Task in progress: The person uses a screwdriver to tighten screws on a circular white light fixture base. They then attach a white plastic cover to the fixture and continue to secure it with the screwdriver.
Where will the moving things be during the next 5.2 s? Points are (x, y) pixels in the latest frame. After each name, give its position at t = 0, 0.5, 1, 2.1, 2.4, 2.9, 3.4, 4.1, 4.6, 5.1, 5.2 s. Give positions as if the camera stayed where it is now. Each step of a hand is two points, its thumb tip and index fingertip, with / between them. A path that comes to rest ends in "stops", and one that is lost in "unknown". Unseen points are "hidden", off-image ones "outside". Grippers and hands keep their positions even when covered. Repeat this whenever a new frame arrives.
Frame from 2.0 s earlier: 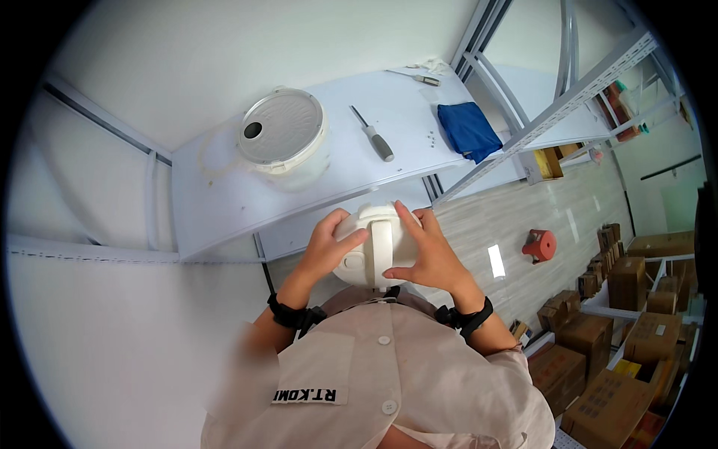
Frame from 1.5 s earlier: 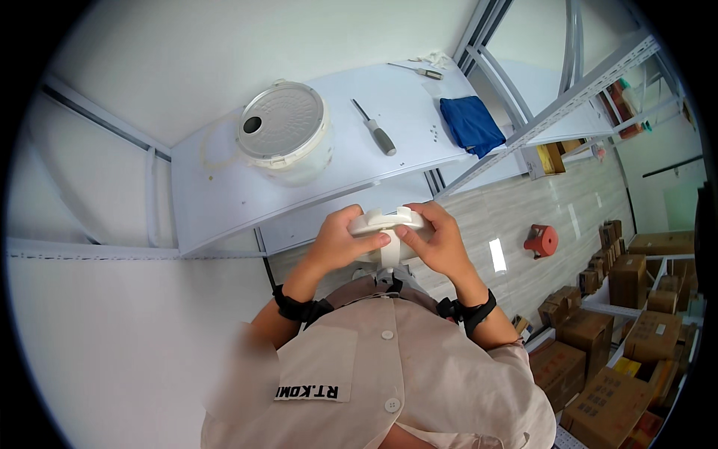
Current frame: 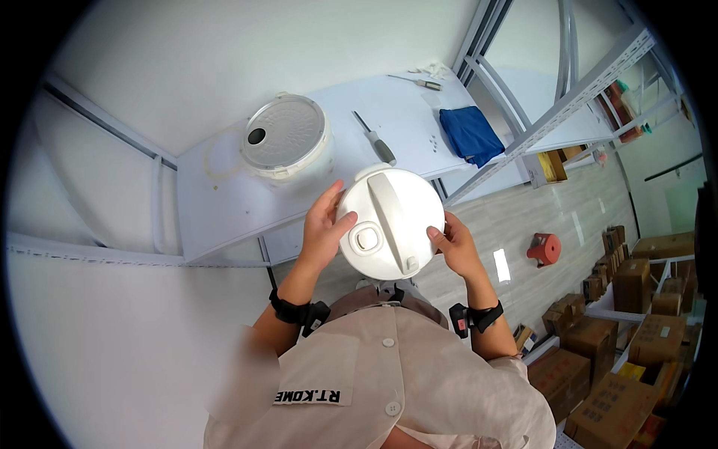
round white plastic lid: (390, 222) (370, 198) (347, 130) (402, 108) (390, 125) (376, 163) (366, 162) (355, 163) (356, 161) (362, 143) (363, 137)
large gray-handled screwdriver: (375, 138) (375, 138) (375, 138) (375, 138) (375, 138) (375, 138) (375, 138) (372, 144) (385, 146) (433, 125) (452, 125)
left hand: (353, 212)/(341, 183) (332, 203)/(314, 169) (283, 145)/(278, 128) (375, 141)/(372, 134) (380, 172)/(372, 158) (358, 203)/(356, 181) (349, 203)/(345, 180) (340, 199)/(337, 181) (344, 194)/(337, 172) (341, 169)/(343, 157) (343, 160)/(346, 152)
right hand: (428, 227)/(429, 210) (422, 197)/(413, 196) (396, 144)/(397, 111) (408, 162)/(398, 121) (404, 183)/(387, 166) (415, 166)/(411, 155) (398, 164)/(392, 151) (386, 157)/(380, 153) (386, 159)/(392, 144) (433, 138)/(436, 132) (443, 140)/(450, 136)

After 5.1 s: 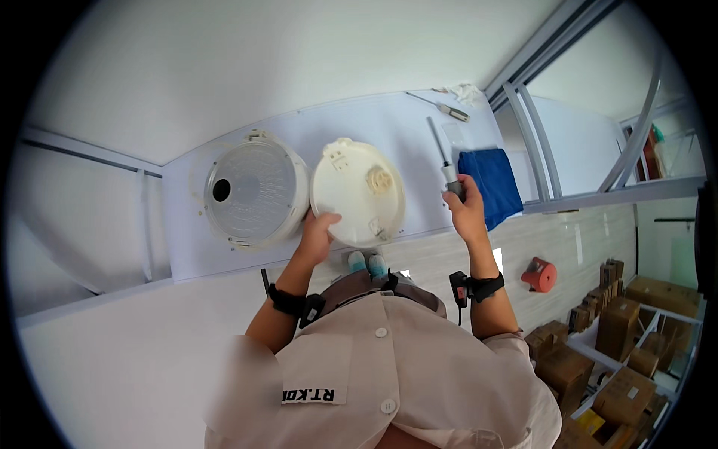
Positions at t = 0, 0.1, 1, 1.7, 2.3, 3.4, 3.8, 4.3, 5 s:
round white plastic lid: (358, 194) (360, 185) (388, 190) stops
large gray-handled screwdriver: (448, 168) (470, 175) (455, 190) (447, 187) (438, 182) (431, 230) (427, 230) (427, 231) (448, 228)
left hand: (333, 215)/(337, 195) (335, 205)/(341, 188) (355, 187)/(346, 178) (356, 200)/(341, 175) (406, 220)/(409, 214) (369, 209)/(365, 203) (370, 212)/(367, 206) (366, 218)/(365, 213) (391, 219)/(390, 216)
right hand: (444, 191)/(449, 182) (455, 197)/(465, 191) (444, 211)/(456, 204) (440, 205)/(449, 199) (412, 214)/(420, 207) (445, 248)/(441, 229) (443, 248)/(438, 229) (444, 249)/(438, 231) (462, 239)/(475, 221)

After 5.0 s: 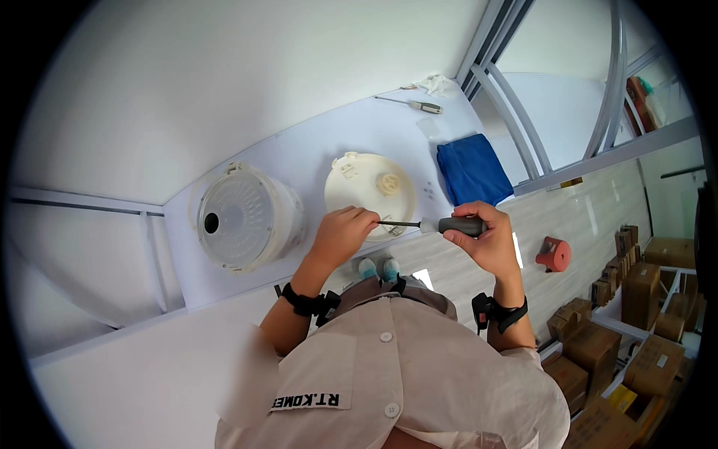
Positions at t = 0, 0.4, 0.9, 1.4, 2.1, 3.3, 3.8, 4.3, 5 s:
large gray-handled screwdriver: (426, 226) (433, 220) (427, 215) (424, 213) (418, 208) stops
left hand: (375, 225)/(373, 223) (390, 226)/(387, 220) (385, 252)/(389, 219) (387, 244)/(390, 216) stops
right hand: (445, 234)/(455, 214) (447, 216)/(461, 207) (433, 213)/(449, 204) (427, 214)/(439, 194) (422, 206)/(437, 185) (429, 196)/(438, 173) (426, 199)/(437, 173) (427, 201)/(432, 179) (434, 201)/(438, 175)

